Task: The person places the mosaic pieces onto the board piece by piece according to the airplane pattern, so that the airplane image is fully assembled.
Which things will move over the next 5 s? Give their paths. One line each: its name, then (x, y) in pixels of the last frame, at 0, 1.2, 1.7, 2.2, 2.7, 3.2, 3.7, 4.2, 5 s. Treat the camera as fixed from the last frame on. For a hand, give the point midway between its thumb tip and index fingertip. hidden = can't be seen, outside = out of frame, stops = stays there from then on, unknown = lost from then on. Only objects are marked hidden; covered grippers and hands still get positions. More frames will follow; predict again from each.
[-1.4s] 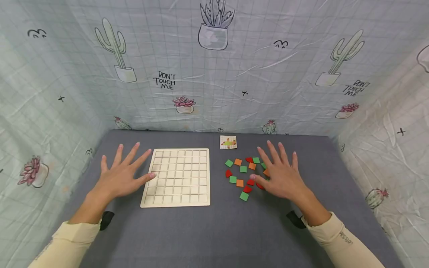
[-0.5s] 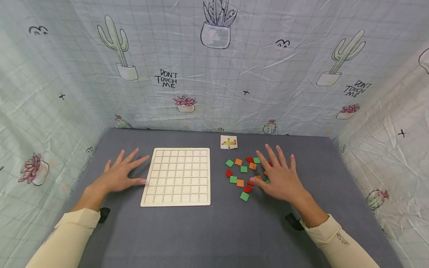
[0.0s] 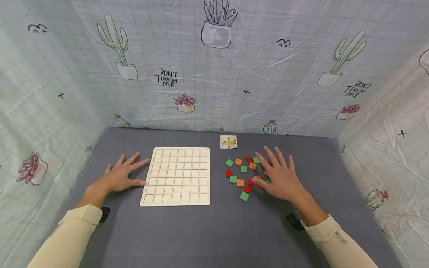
right hand: (254, 166) (257, 172) (260, 181) (261, 188) (262, 189) (260, 189) (260, 188) (262, 180) (260, 186)

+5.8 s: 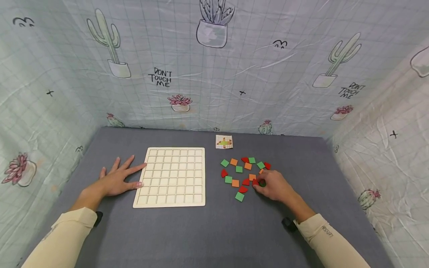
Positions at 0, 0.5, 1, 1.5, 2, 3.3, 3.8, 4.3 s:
red quarter-circle mosaic tile: (255, 182) (252, 181) (243, 177) (233, 173) (224, 171) (210, 165) (204, 164) (201, 164)
right hand: (255, 187) (252, 186) (245, 182) (234, 179) (224, 175) (208, 169) (203, 168) (201, 169)

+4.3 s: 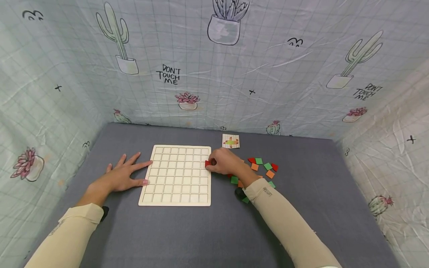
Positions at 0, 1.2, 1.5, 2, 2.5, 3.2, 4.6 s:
right hand: (208, 169) (204, 167) (203, 167) (200, 166) (200, 166) (209, 161) (240, 156)

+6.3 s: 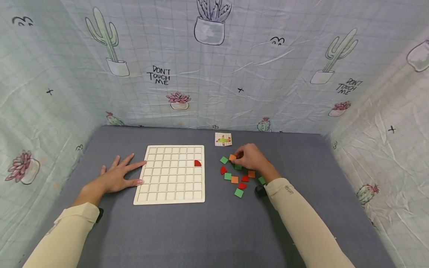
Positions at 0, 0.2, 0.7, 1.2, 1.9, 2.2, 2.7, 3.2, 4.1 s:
orange square mosaic tile: (233, 158) (231, 158) (226, 161) (219, 165) (210, 167) (207, 168) (203, 168) stops
right hand: (232, 161) (231, 162) (225, 165) (219, 168) (209, 170) (206, 171) (202, 171) stops

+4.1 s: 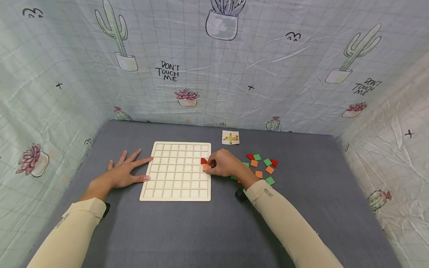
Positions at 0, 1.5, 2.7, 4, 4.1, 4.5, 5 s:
right hand: (206, 171) (205, 171) (203, 171) (211, 166) (214, 166) (228, 167) (249, 175)

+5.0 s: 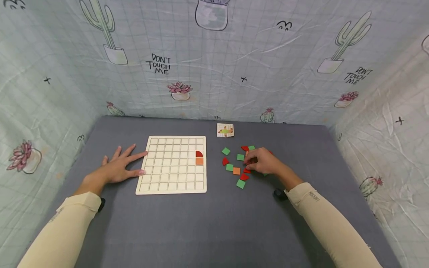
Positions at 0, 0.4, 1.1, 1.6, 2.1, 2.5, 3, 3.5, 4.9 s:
red quarter-circle mosaic tile: (244, 177) (244, 177) (242, 177) (243, 180) (244, 180) (244, 180) (243, 181) (241, 178) (215, 168)
right hand: (243, 167) (247, 173) (241, 180) (242, 180) (241, 184) (240, 184) (240, 184) (237, 180) (211, 171)

